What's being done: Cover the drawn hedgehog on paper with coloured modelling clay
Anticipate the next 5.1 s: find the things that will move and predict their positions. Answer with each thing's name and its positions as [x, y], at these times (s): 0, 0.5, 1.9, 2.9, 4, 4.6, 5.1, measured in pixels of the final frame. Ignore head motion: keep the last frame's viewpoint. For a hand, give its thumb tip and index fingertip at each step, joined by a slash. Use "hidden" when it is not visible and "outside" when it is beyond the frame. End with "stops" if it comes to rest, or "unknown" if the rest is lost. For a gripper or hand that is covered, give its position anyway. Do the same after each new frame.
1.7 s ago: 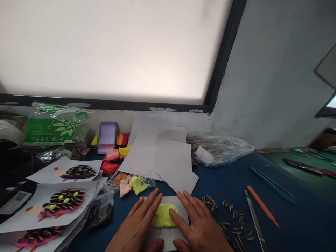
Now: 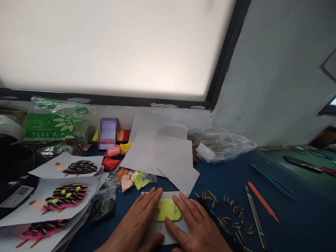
left hand: [152, 233]/[161, 192] [159, 234]/[165, 191] [160, 232]/[166, 195] unknown
right hand: [169, 248]/[165, 219] [168, 240]/[164, 211] [173, 249]/[168, 219] [172, 244]/[171, 209] [174, 231]/[172, 203] [171, 229]/[168, 201] [170, 236]/[163, 210]

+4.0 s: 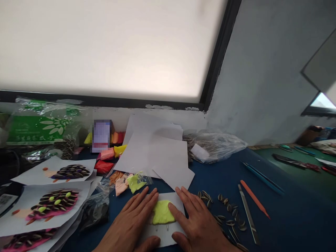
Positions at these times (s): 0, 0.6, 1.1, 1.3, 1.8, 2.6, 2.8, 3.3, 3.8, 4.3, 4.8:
right hand: [170, 232]/[167, 203] [167, 230]/[163, 202] [165, 237]/[158, 211] [162, 241]/[155, 212] [162, 250]/[155, 221] [160, 239]/[155, 210] [161, 241]/[156, 208] [163, 230]/[157, 206] [163, 231]/[158, 205] [164, 230]/[158, 203] [168, 231]/[165, 199]

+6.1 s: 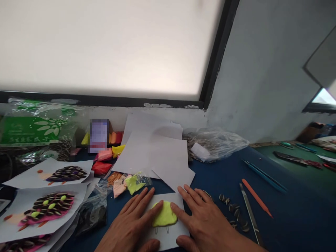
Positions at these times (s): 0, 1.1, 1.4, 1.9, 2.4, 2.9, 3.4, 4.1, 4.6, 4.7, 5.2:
left hand: [155, 241]/[163, 201] [157, 237]/[164, 201] [159, 238]/[164, 202] [154, 239]/[161, 198] [156, 238]/[160, 197] [154, 241]/[159, 197] [153, 240]/[157, 197] [154, 238]/[155, 194] [156, 239]/[160, 197] [156, 239]/[160, 199] [157, 238]/[159, 196]
right hand: [176, 240]/[168, 205] outside/[166, 221] [178, 248]/[166, 222] [183, 245]/[170, 217] outside/[170, 212] outside/[162, 207] [164, 237]/[160, 200] [160, 238]/[156, 201] [169, 225]/[165, 195] [173, 225]/[169, 197] [173, 231]/[169, 203]

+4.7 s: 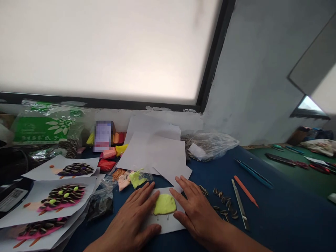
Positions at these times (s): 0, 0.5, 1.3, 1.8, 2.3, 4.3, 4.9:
right hand: [172, 212]/[168, 190] [172, 217]/[169, 195] [168, 239]/[162, 207] [162, 242]/[154, 212] [163, 242]/[156, 214] [167, 209]/[165, 192] [162, 211]/[159, 189]

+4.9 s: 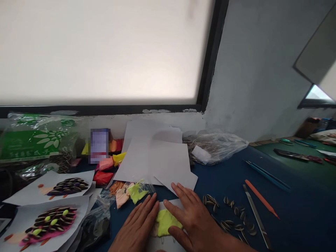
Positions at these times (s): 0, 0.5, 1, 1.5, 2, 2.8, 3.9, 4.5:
left hand: [162, 248]/[160, 202] [164, 251]/[161, 202] [158, 251]/[160, 206] [161, 247]/[161, 205] [163, 250]/[165, 209] [162, 249]/[162, 203] [156, 237]/[155, 196] [129, 203]/[132, 183]
right hand: [166, 231]/[161, 203] outside/[158, 213] outside/[158, 225] outside/[155, 232] outside/[168, 227] [180, 247]/[174, 206] [180, 203]/[176, 212] [185, 202]/[176, 201]

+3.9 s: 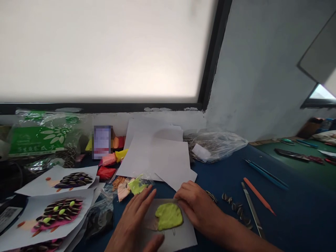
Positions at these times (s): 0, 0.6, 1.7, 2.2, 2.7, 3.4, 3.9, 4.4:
small clear bag of yellow-green clay: [138, 185] [138, 185] [157, 182] [157, 184] [159, 185] [162, 192] [162, 195] [164, 197]
left hand: [156, 228]/[156, 191] [131, 196]/[134, 178] [160, 183]/[158, 176] [160, 187]/[158, 175] [158, 182]/[160, 173] [160, 182]/[163, 178] [162, 182]/[161, 191] [162, 184]/[163, 191]
right hand: [179, 198]/[176, 206] [184, 197]/[176, 195] [166, 174]/[165, 186] [171, 186]/[168, 188] [166, 186]/[165, 179] [165, 186]/[161, 185] [163, 191]/[159, 189] [163, 190]/[159, 190]

